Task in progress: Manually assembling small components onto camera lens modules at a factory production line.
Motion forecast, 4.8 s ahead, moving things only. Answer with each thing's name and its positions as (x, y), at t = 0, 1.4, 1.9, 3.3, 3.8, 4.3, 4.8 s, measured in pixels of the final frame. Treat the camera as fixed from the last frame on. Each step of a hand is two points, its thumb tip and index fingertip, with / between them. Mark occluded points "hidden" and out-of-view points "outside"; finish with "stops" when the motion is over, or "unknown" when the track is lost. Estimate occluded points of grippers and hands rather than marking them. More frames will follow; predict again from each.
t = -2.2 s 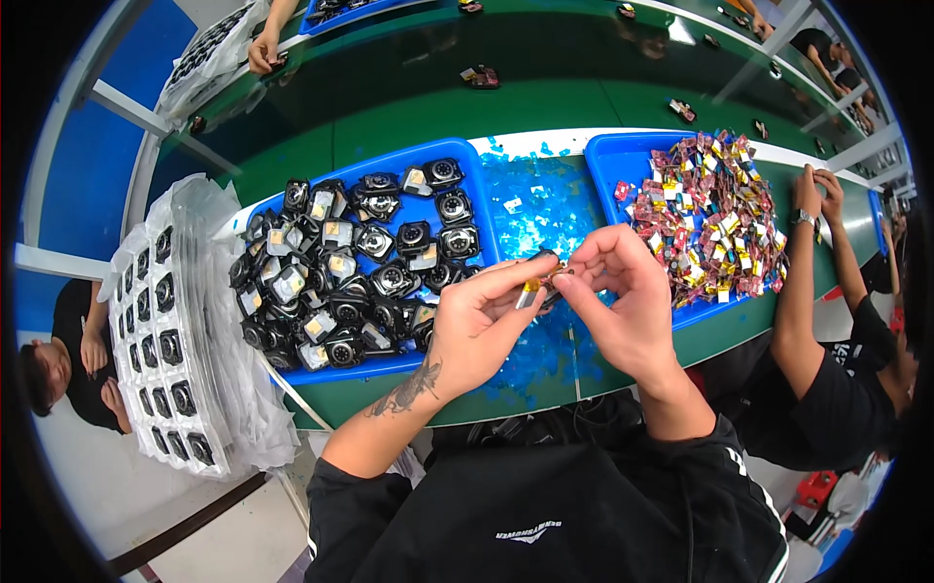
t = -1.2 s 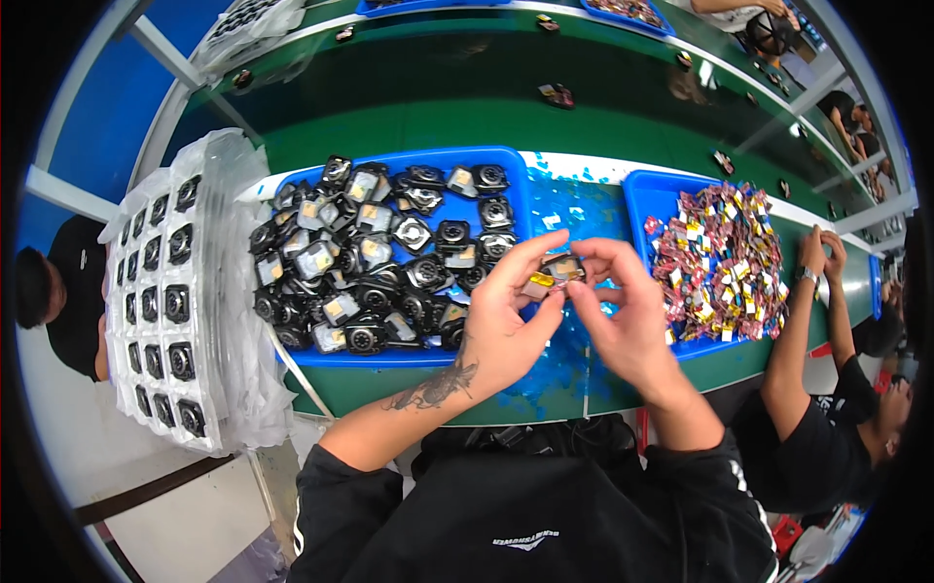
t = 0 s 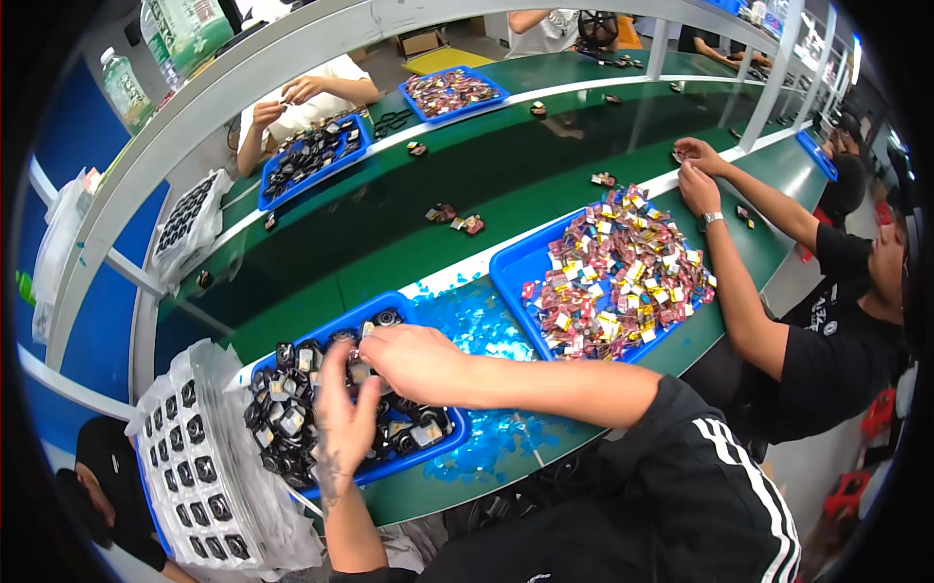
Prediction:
black module housing: (356, 359) (441, 349) (442, 354) (457, 361) (463, 365) (467, 367) (473, 371)
red circuit board with battery: hidden (489, 373) (486, 379) (495, 392) (499, 398) (500, 401) (501, 410)
left hand: (365, 375)/(344, 345) (472, 379)/(473, 365) (474, 373)/(478, 362) (484, 384)/(481, 374) (492, 390)/(489, 380) (494, 390)/(492, 382) (496, 396)/(505, 390)
right hand: (380, 365)/(378, 358) (504, 374)/(490, 370) (506, 387)/(492, 384) (496, 377)/(496, 375) (492, 374)/(486, 346) (496, 371)/(496, 369) (497, 377)/(484, 366)

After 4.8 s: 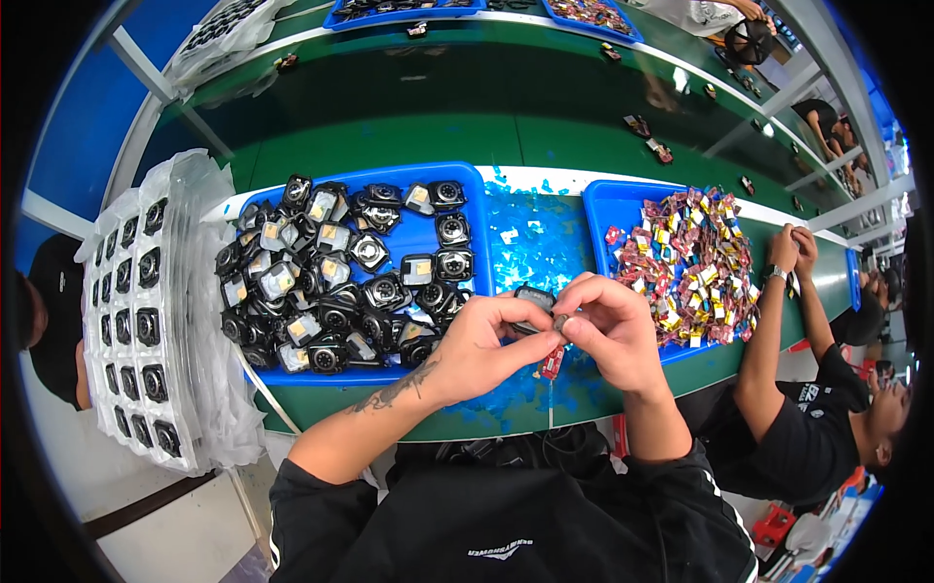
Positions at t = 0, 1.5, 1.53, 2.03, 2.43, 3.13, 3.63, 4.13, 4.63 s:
black module housing: (533, 302) (550, 282) (552, 282) (557, 289) (573, 302) (552, 289) (544, 306) (551, 283) (546, 281)
red circuit board with battery: (552, 360) (566, 327) (570, 330) (582, 337) (575, 341) (572, 321) (555, 339) (559, 310) (553, 297)
left hand: (549, 342)/(559, 337) (528, 307)/(533, 265) (529, 308)/(534, 265) (526, 320)/(531, 275) (526, 327)/(535, 286) (531, 316)/(555, 294) (532, 328)/(544, 313) (532, 320)/(547, 271) (527, 310)/(535, 268)
right hand: (564, 321)/(556, 303) (551, 304)/(560, 287) (551, 303)/(560, 290) (551, 308)/(564, 308) (553, 315)/(593, 303) (566, 321)/(571, 307) (555, 325)/(571, 295) (551, 310)/(578, 296) (532, 306)/(563, 291)

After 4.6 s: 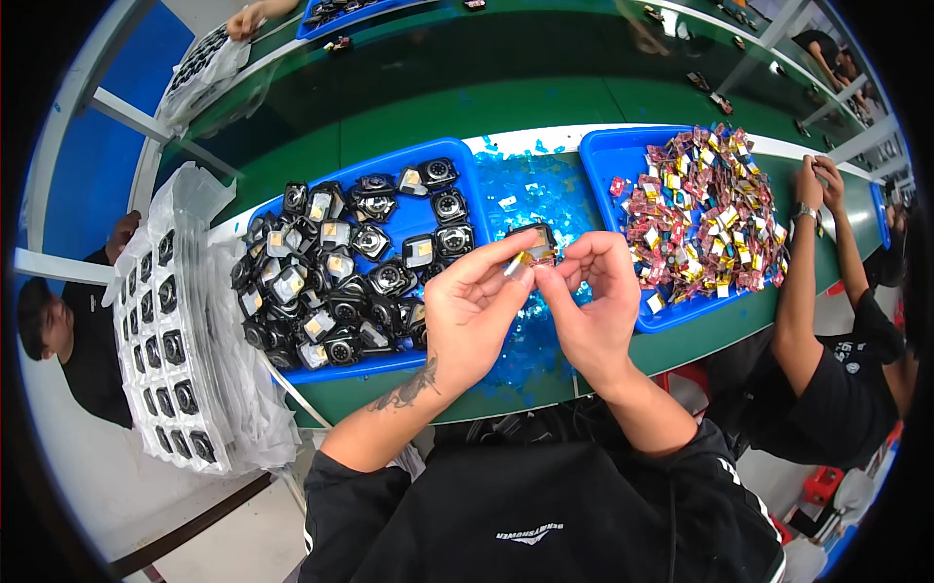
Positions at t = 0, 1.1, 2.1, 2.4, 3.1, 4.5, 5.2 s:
black module housing: (531, 242) (499, 191) (564, 67) stops
red circuit board with battery: (531, 258) (493, 213) (552, 62) stops
black module housing: hidden hidden (457, 220) (469, 224) (501, 246) (487, 231) (517, 232)
red circuit board with battery: hidden hidden hidden (623, 187) (544, 268) (547, 247) (527, 275)
left hand: (527, 276)/(529, 231) (487, 249)/(468, 195) (443, 223)/(449, 188) (475, 236)/(479, 200) (535, 280)/(537, 268) (502, 254)/(496, 191) (513, 267)/(513, 213)
right hand: (534, 271)/(564, 251) (540, 198)/(549, 152) (626, 184)/(621, 164) (622, 199)/(622, 181) (546, 281)/(559, 258) (566, 235)/(553, 216) (527, 250)/(529, 242)

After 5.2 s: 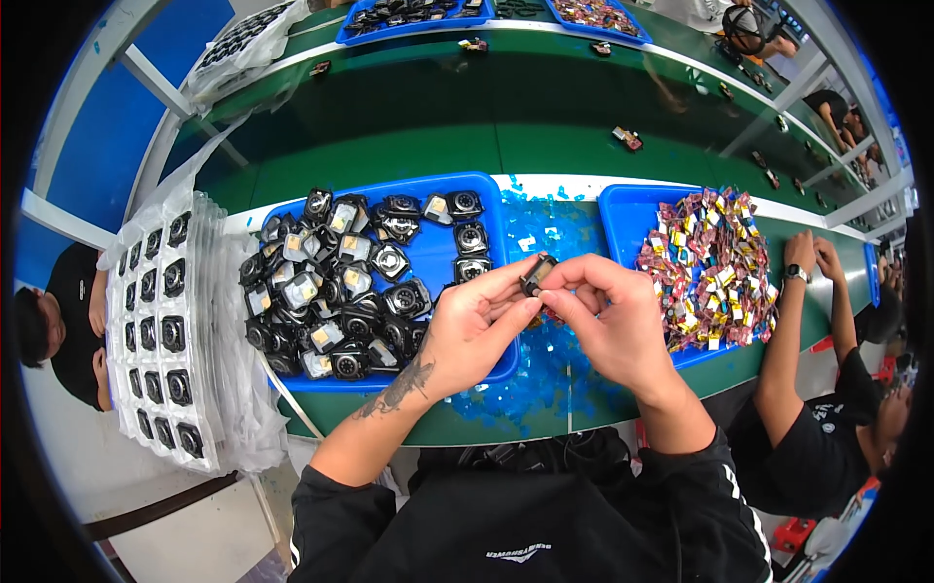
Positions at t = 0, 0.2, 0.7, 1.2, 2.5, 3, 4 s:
black module housing: (539, 274) (539, 276) (538, 279) (537, 278) (528, 295) (535, 292) (553, 145)
red circuit board with battery: (543, 315) (544, 319) (541, 322) (538, 322) (543, 332) (543, 312) (541, 141)
left hand: (531, 306)/(536, 255) (533, 308)/(539, 256) (531, 310)/(539, 258) (527, 298)/(528, 248) (529, 325)/(544, 301) (540, 330)/(551, 296) (547, 322)/(569, 287)
right hand: (546, 292)/(549, 284) (551, 296)/(551, 289) (549, 301)/(560, 293) (552, 291)/(582, 284) (566, 324)/(566, 323) (562, 315)/(578, 294) (550, 153)/(560, 128)

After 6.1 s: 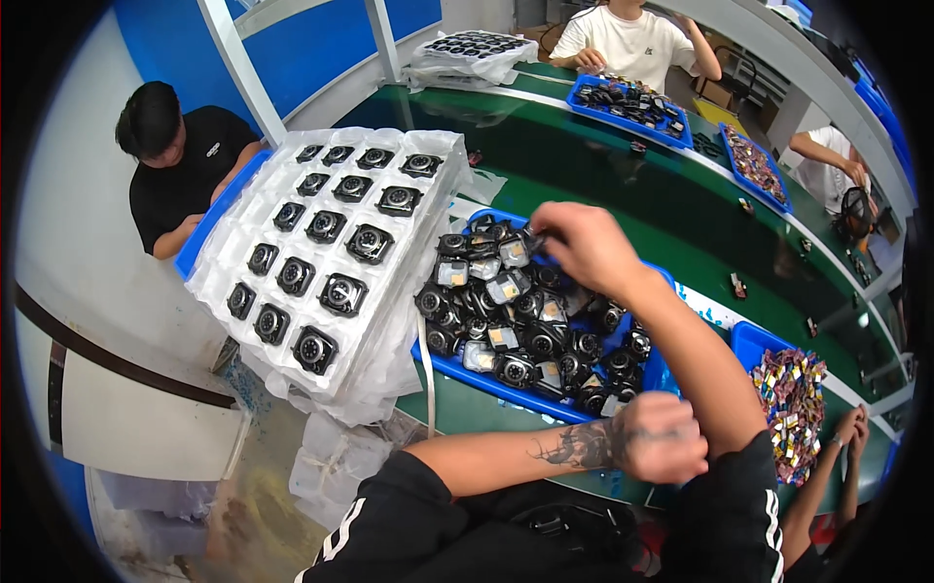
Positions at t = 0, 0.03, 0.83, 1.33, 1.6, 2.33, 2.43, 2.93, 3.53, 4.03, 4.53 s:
black module frame: hidden hidden (675, 360) (633, 358) (644, 350) (662, 358) (651, 345) (661, 346) (685, 355) (690, 364) (687, 372)
black module lens cover: (534, 238) (557, 236) (732, 357) (684, 369) (671, 362) (706, 348) (687, 343) (669, 346) (686, 368) (690, 375) (686, 377)
left hand: (693, 449)/(694, 441) (700, 441)/(694, 432) (673, 349)/(681, 342) (659, 356)/(652, 333) (636, 351)/(655, 340) (669, 368)/(672, 360) (652, 348)/(658, 339) (661, 349)/(669, 340) (677, 370)/(689, 341) (678, 376)/(691, 349) (678, 379)/(691, 362)
right hand: (553, 243)/(543, 228) (570, 237)/(562, 222) (725, 358)/(736, 362) (691, 378)/(689, 368) (668, 382)/(675, 353) (694, 367)/(700, 359) (679, 359)/(687, 351) (671, 355)/(679, 326) (691, 380)/(702, 353) (697, 386)/(707, 360) (690, 387)/(708, 358)

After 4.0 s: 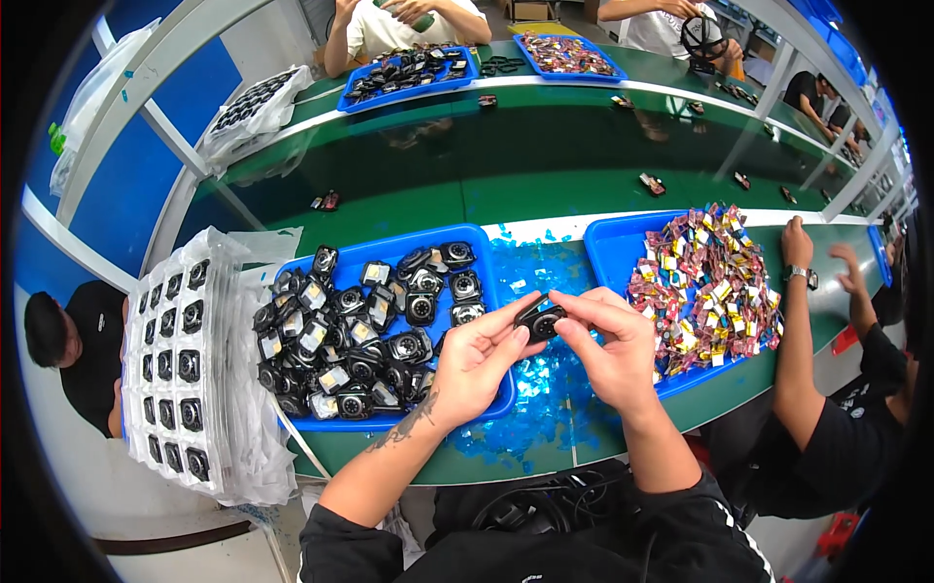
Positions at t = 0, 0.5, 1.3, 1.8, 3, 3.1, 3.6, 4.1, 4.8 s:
black module frame: (536, 312) (536, 322) (535, 349) (558, 365) (504, 322) (499, 330) (528, 332) (519, 326) (516, 324)
black module lens cover: (543, 324) (539, 328) (537, 353) (559, 367) (504, 322) (499, 330) (528, 332) (519, 326) (516, 324)
red circuit board with battery: hidden hidden hidden hidden (679, 247) (699, 259) (549, 357) (546, 347) (546, 338)
left hand: (525, 333)/(534, 293) (526, 337)/(540, 308) (523, 330)/(547, 327) (538, 370)/(542, 349) (512, 329)/(516, 298) (518, 334)/(526, 316) (560, 375)/(554, 356) (542, 361)/(543, 351) (540, 352)/(545, 349)
right hand: (559, 330)/(553, 298) (551, 335)/(554, 294) (546, 369)/(541, 339) (564, 364)/(557, 347) (678, 261)/(679, 254) (692, 252)/(694, 246) (568, 345)/(573, 341) (560, 342)/(565, 332) (575, 362)/(571, 349)

